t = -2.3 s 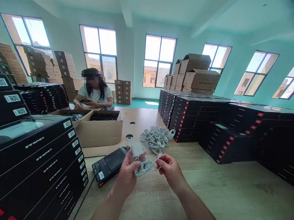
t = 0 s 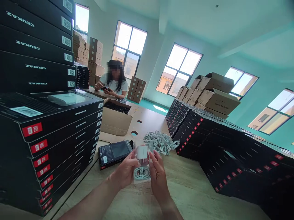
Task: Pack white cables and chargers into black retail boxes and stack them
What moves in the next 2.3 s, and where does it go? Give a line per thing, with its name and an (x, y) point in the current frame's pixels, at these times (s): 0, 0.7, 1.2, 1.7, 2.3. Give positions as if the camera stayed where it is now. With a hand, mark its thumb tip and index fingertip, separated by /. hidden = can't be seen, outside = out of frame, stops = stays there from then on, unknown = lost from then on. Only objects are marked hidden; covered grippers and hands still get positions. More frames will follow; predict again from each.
black retail box: (115, 153) (116, 148) (133, 152) (133, 157) (143, 160)
clear plastic tray with white charger: (142, 161) (159, 160) (170, 148) (157, 153) (149, 146)
coiled white cable: (142, 174) (154, 166) (160, 147) (148, 154) (152, 153)
left hand: (140, 167)/(146, 149) (141, 148)/(137, 140) (140, 162)/(148, 141) (140, 166)/(149, 142) (147, 165)/(136, 137)
right hand: (153, 162)/(151, 152) (172, 159)/(170, 156) (178, 155)/(181, 148) (176, 158)/(169, 148) (161, 144)/(156, 142)

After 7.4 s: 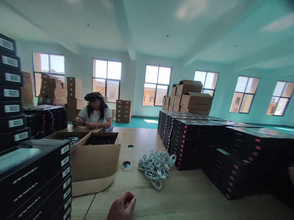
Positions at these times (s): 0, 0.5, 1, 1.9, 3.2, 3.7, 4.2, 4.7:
black retail box: (231, 157) (238, 152) (193, 169) hidden (141, 201) (104, 209) (101, 217) (101, 217)
clear plastic tray with white charger: hidden hidden hidden hidden (147, 199) (163, 206) outside outside

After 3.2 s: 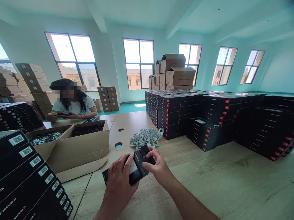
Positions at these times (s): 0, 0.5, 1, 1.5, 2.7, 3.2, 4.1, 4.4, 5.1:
black retail box: (131, 170) (99, 185) (84, 197) stops
clear plastic tray with white charger: (134, 167) (150, 169) (139, 199) (135, 194) (134, 199) stops
coiled white cable: hidden hidden hidden hidden (124, 160) (126, 162) (129, 163) (124, 165) (120, 165)
left hand: (131, 173)/(133, 155) (120, 168)/(114, 156) (137, 185)/(142, 171) (138, 184)/(140, 172) (114, 166)/(121, 168) (119, 167)/(125, 174) (128, 168)/(129, 174) (125, 170)/(127, 171) (124, 164)/(126, 165)
right hand: (143, 164)/(148, 158) (155, 150)/(156, 154) (145, 191)/(140, 195) (145, 203)/(143, 207) (130, 152)/(131, 147) (129, 148)/(134, 151) (134, 155)/(134, 158) (129, 159)/(127, 164) (121, 161)/(124, 161)

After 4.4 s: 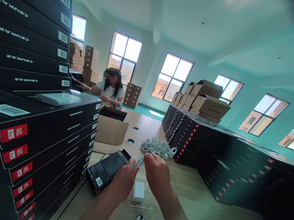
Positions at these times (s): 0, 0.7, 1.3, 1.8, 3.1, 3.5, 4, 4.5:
clear plastic tray with white charger: (139, 199) (139, 199) (141, 193) hidden (136, 151) (139, 151) (135, 154) (135, 155)
coiled white cable: (140, 161) (139, 159) (163, 163) (170, 154) (143, 162) (145, 162) (139, 165) (139, 166)
left hand: (138, 166)/(139, 168) (144, 160)/(142, 162) (143, 177)/(134, 183) unknown
right hand: (147, 158)/(144, 162) (142, 157)/(143, 158) (170, 143)/(164, 155) (182, 143)/(172, 147) (146, 156)/(145, 146) (147, 156)/(147, 146) (140, 159)/(139, 149) (141, 160)/(136, 155)

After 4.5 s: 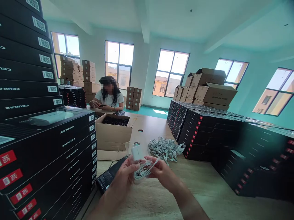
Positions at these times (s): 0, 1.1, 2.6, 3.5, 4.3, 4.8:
black retail box: (110, 177) (110, 177) (110, 177) (110, 177) (110, 177) (119, 173)
clear plastic tray with white charger: (138, 159) (140, 163) (137, 166) (134, 163) (138, 167) (163, 167)
coiled white cable: (144, 170) (144, 176) (139, 180) (139, 174) (140, 180) (156, 172)
left hand: (143, 165)/(143, 156) (144, 168)/(145, 155) (135, 172)/(138, 152) (133, 168)/(137, 149) (136, 171)/(143, 158) (137, 160)/(132, 153)
right hand: (145, 164)/(141, 159) (148, 159)/(147, 153) (149, 173)/(140, 152) (147, 165)/(145, 151) (152, 169)/(146, 156) (175, 163)/(174, 160)

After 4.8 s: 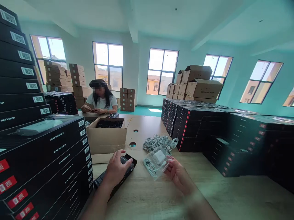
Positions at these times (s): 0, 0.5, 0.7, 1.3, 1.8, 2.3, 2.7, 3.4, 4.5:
black retail box: (116, 173) (130, 169) (127, 168) (143, 173) (139, 171) (139, 169) (140, 164) (140, 167) (141, 166)
clear plastic tray with white charger: (157, 162) (162, 150) (161, 152) (160, 160) (142, 151) (141, 155) (140, 165) (140, 167) (142, 159)
coiled white cable: (151, 168) (152, 154) (151, 157) (153, 170) (146, 155) (145, 158) (146, 165) (146, 167) (149, 160)
left hand: (132, 159)/(127, 153) (140, 175)/(144, 151) (141, 173)/(144, 150) (151, 182)/(145, 152) (136, 163)/(122, 144) (136, 157)/(138, 146) (133, 161)/(136, 152) (133, 160)/(134, 153) (135, 157)/(135, 148)
right hand: (168, 157)/(167, 154) (174, 155)/(174, 145) (172, 156)/(171, 146) (161, 170)/(156, 162) (149, 146)/(145, 150) (149, 146)/(146, 146) (151, 150)/(153, 150) (145, 155)/(146, 151) (152, 146)/(149, 142)

